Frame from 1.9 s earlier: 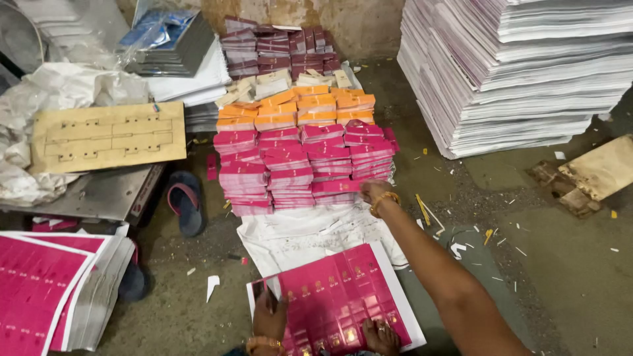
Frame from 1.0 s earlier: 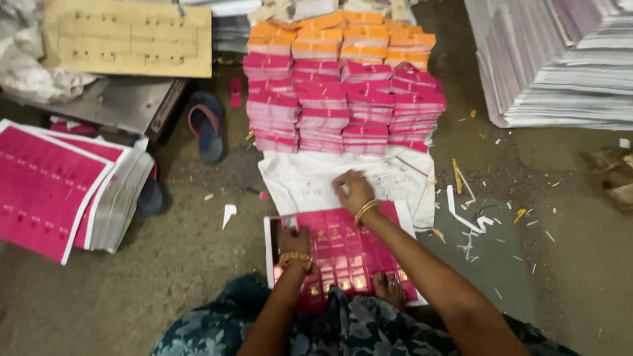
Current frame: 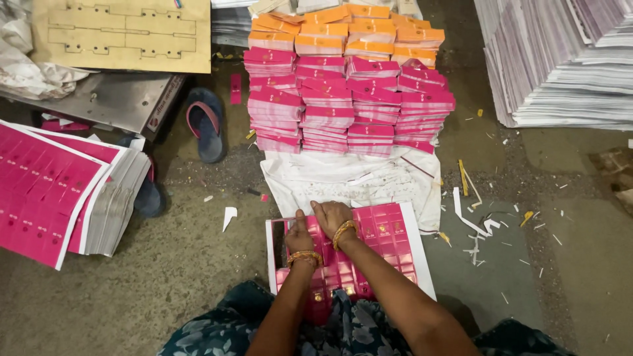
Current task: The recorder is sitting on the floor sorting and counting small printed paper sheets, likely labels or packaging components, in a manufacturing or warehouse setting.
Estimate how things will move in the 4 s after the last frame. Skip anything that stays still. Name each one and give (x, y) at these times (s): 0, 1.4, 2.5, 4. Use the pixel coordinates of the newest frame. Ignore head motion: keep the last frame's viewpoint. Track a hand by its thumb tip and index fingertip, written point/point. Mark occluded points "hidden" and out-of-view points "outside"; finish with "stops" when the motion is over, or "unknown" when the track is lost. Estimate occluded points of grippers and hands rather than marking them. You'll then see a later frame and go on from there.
pink label bundle: hidden (313, 237) (309, 249) (317, 237)
left hand: (298, 211)/(309, 231) (302, 219)/(307, 247) (309, 228)/(311, 232) (303, 227)/(305, 227)
right hand: (313, 202)/(325, 220) (310, 200)/(319, 213) (313, 259)/(314, 250) (316, 232)/(320, 241)

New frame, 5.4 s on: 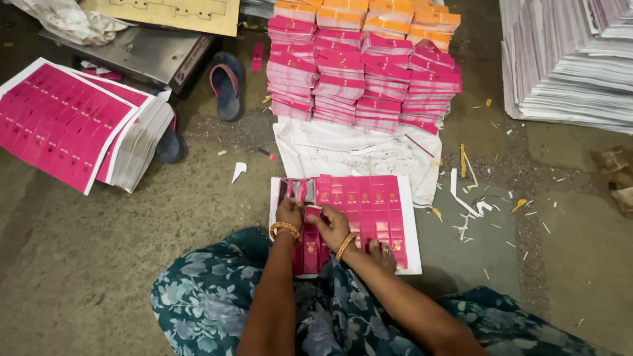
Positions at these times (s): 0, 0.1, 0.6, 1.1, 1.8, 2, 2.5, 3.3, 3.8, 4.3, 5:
pink label bundle: (313, 214) (314, 214) (343, 196) (381, 154) (382, 162) (378, 162) (390, 160) stops
left hand: (300, 202)/(299, 203) (301, 204)/(301, 204) (300, 203)/(300, 202) (312, 203)/(292, 196) (333, 211)/(304, 189) (335, 205)/(302, 188) (337, 211)/(316, 198) (324, 216)/(309, 191) (347, 212)/(309, 188) (330, 188)/(315, 194) (320, 176)/(323, 195)
right hand: (311, 215)/(313, 214) (309, 218)/(313, 214) (340, 187)/(332, 198) (381, 146)/(383, 155) (385, 149)/(411, 160) (381, 145)/(392, 151) (345, 198)/(352, 180) (339, 191)/(344, 179) (330, 189)/(328, 177) (329, 174)/(334, 178) (333, 164)/(334, 173)

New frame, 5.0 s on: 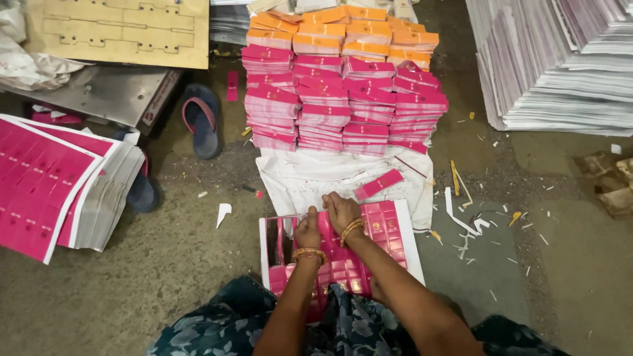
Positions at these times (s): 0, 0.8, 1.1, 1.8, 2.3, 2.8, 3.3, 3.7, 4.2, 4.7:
pink die-cut label sheet stack: (340, 257) (341, 261) (343, 265) (342, 263) (345, 262) (356, 283) stops
pink label bundle: (325, 225) (318, 225) (315, 241) (311, 268) (326, 236) (352, 190) (337, 238) (324, 235) (333, 243) (330, 246)
left hand: (311, 207)/(316, 226) (296, 207)/(304, 215) (299, 214)/(313, 213) (313, 224)/(317, 222) (311, 226)/(313, 217) (312, 223)/(296, 227) (342, 225)/(350, 217) (324, 220)/(333, 206) (318, 215)/(338, 223) (340, 229)/(342, 227)
right hand: (326, 196)/(327, 204) (320, 218)/(325, 219) (316, 246)/(321, 240) (323, 267)/(316, 261) (319, 235)/(325, 233) (353, 184)/(360, 189) (339, 245)/(338, 232) (353, 227)/(353, 225) (346, 231)/(344, 229) (350, 233)/(343, 212)

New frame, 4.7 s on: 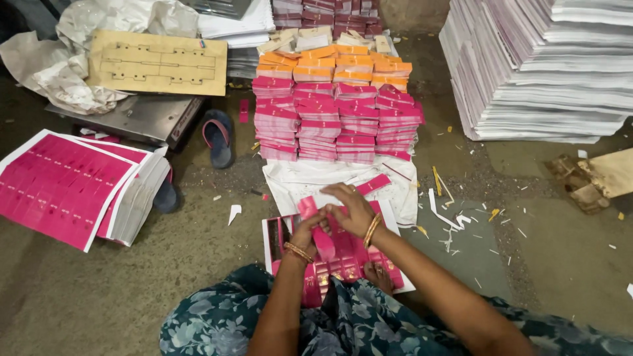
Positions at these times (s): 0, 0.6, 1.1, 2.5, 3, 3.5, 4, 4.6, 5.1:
pink label bundle: (372, 185) (372, 185) (372, 185) (368, 193) (350, 218) (352, 212) (357, 212) (349, 196) (356, 160)
pink label bundle: (316, 227) (335, 257) (302, 222) (362, 194) hidden hidden hidden hidden hidden
left hand: (325, 212)/(327, 211) (346, 232)/(342, 236) (287, 203)/(296, 207) (368, 194)/(362, 198) (342, 225)/(341, 217) (345, 228)/(338, 202) (335, 235)/(341, 208) (340, 201)/(327, 189) (322, 200)/(315, 210)
right hand: (328, 205)/(323, 190) (327, 216)/(329, 217) (323, 225)/(317, 222) (376, 190)/(375, 183) (362, 224)/(354, 210) (367, 227)/(361, 194) (373, 221)/(367, 196) (370, 193)/(368, 186) (378, 162)/(377, 163)

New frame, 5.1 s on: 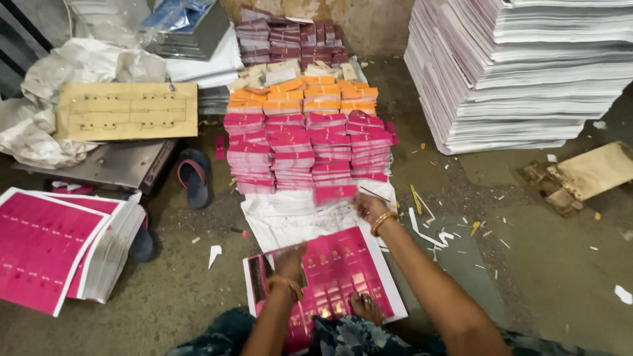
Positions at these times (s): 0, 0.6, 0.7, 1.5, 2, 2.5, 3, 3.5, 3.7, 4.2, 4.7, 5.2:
pink die-cut label sheet stack: (324, 289) (324, 289) (324, 289) (324, 289) (324, 289) (324, 289) (315, 286) (314, 285) stops
pink label bundle: (335, 195) (327, 156) (327, 155) (323, 161) stops
pink label bundle: hidden hidden hidden hidden hidden (301, 255) (307, 288) (307, 286) (307, 267) (358, 209) (368, 214) (373, 213)
left hand: (304, 241)/(298, 251) (312, 259)/(302, 261) (310, 259)/(302, 263) (305, 247)/(294, 256) (291, 242)/(301, 261) (279, 244)/(290, 255) (284, 249)/(306, 252) (287, 255)/(300, 252) (291, 258)/(301, 254) (289, 256)/(298, 254) (322, 256)/(295, 253) (315, 257)/(303, 259)
right hand: (356, 195)/(356, 196) (344, 156)/(348, 159) (343, 156)/(344, 160) (308, 231)/(314, 238) (305, 231)/(311, 240) (303, 237)/(307, 233) (315, 293)/(311, 285) (312, 294)/(300, 278) (306, 274)/(303, 263) (358, 201)/(359, 207) (359, 210)/(370, 208) (336, 225)/(339, 220)

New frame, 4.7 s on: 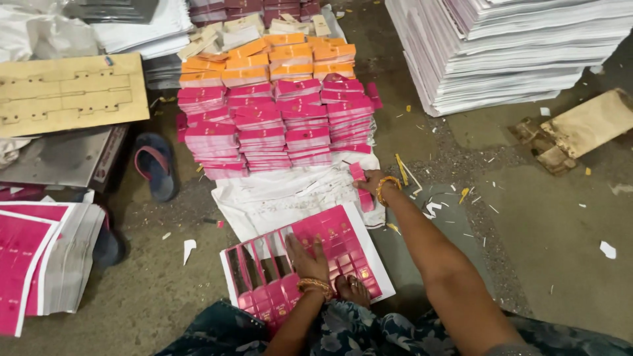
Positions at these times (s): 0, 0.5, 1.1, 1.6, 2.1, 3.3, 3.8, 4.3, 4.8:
pink label bundle: hidden hidden hidden (313, 233) (313, 245) (332, 160) (314, 213) (275, 245) (296, 257)
left hand: (316, 236)/(288, 234) (309, 237)/(296, 239) (289, 215)/(308, 229) (288, 219)/(310, 232) (274, 227)/(302, 226) (283, 227)/(301, 222) (281, 204)/(297, 202) (263, 223)/(273, 220) (269, 220)/(304, 221)
right hand: (353, 183)/(364, 179) (328, 202)/(332, 197) (311, 208)/(318, 215) (311, 207)/(321, 214) (312, 251)/(323, 242) (331, 158)/(337, 151) (310, 210)/(319, 209) (312, 241)/(313, 238) (299, 242)/(290, 232)

